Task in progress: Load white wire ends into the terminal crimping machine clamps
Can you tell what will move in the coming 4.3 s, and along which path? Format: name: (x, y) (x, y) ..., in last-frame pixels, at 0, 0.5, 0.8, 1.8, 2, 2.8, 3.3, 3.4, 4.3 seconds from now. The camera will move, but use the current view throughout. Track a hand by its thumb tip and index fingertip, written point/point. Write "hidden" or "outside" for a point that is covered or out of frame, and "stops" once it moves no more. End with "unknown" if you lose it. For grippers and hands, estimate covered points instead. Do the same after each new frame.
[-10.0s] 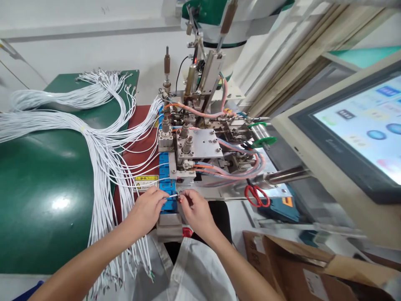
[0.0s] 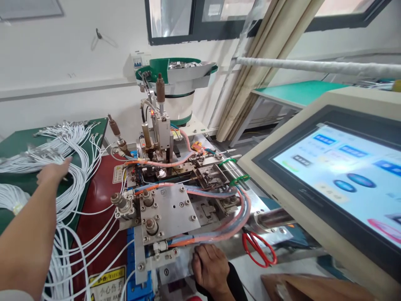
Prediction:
right hand: (197, 254)/(195, 253) (195, 256)/(196, 258) (195, 262)/(195, 267) outside outside outside outside outside outside

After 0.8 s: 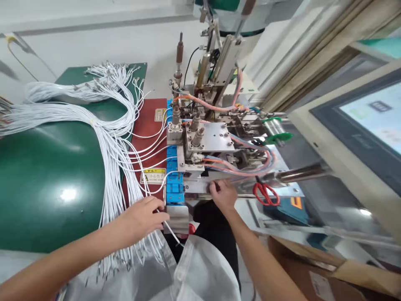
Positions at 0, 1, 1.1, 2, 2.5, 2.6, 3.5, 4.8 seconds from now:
white cable: (169, 228) (187, 202) (187, 199) (182, 194) stops
left hand: (161, 222)/(164, 222) (189, 208)/(193, 206) (185, 203)/(193, 199) (183, 196)/(183, 199) (182, 195)/(182, 197) (183, 196)/(183, 198) (181, 198)/(182, 199) (182, 195)/(187, 195)
right hand: (213, 183)/(211, 187) (199, 202)/(195, 207) (198, 198)/(194, 204) (187, 194)/(186, 198) (187, 194)/(187, 195) (187, 194)/(186, 196) (189, 195)/(190, 206) (189, 193)/(188, 193)

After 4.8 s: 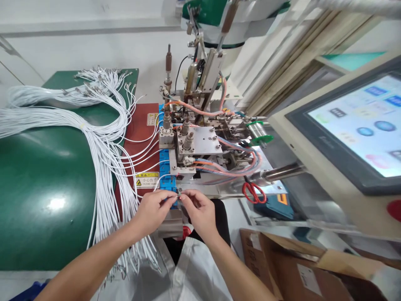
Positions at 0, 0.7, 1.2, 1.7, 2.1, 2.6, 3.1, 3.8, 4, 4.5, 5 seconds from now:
white cable: (175, 196) (173, 193) (172, 192) (173, 192) (165, 182) (165, 176) stops
white cable: hidden hidden hidden hidden hidden (166, 233) (181, 199) (177, 199) (175, 198) stops
left hand: (174, 197)/(180, 197) (164, 194)/(172, 194) (160, 195)/(165, 197) (159, 200)/(165, 200) (157, 202)/(165, 195) (157, 219)/(158, 222) (173, 202)/(178, 190) (173, 201)/(178, 202) stops
right hand: (182, 195)/(181, 195) (182, 193)/(180, 196) (182, 191)/(181, 197) (180, 186)/(182, 199) (196, 182)/(190, 190) (198, 193)/(192, 203) (192, 195)/(191, 194) (181, 198)/(179, 201) stops

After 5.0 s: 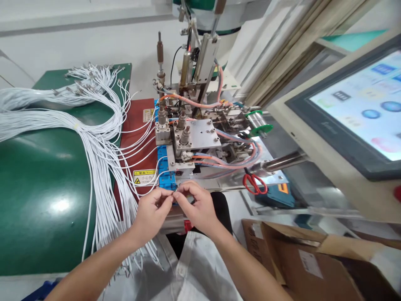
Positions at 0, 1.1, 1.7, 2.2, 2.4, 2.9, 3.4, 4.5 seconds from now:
white cable: (172, 194) (171, 191) (169, 188) (169, 189) (169, 189) (163, 172) stops
white cable: hidden hidden hidden hidden hidden (149, 240) (177, 197) (174, 199)
left hand: (171, 196)/(174, 198) (166, 195)/(170, 188) (160, 189)/(166, 192) (160, 191)/(164, 193) (159, 193)/(164, 191) (150, 229)/(144, 239) (176, 199)/(181, 192) (173, 198)/(173, 211)
right hand: (178, 193)/(178, 198) (181, 188)/(180, 194) (181, 187)/(180, 193) (179, 181)/(183, 194) (185, 178)/(187, 190) (198, 179)/(196, 194) (186, 195)/(182, 195) (179, 195)/(179, 201)

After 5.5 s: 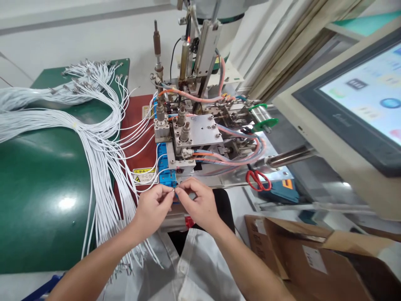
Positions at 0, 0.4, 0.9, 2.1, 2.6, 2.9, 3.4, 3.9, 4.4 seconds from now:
white cable: (172, 191) (170, 192) (171, 190) (173, 191) (170, 187) (169, 187) (170, 188) (163, 172) (163, 172)
white cable: hidden hidden hidden hidden hidden hidden hidden (152, 213) (151, 184)
left hand: (172, 194)/(175, 197) (170, 193)/(172, 197) (172, 191)/(172, 195) (170, 194)/(173, 185) (161, 188)/(166, 189) (161, 188)/(166, 190) (159, 193)/(165, 193) (147, 212)/(153, 214) (158, 205)/(161, 197)
right hand: (179, 190)/(178, 197) (177, 190)/(175, 194) (177, 190)/(176, 197) (183, 187)/(182, 192) (181, 185)/(182, 192) (179, 181)/(181, 191) (184, 177)/(185, 188) (199, 178)/(197, 191) (197, 191)/(193, 197)

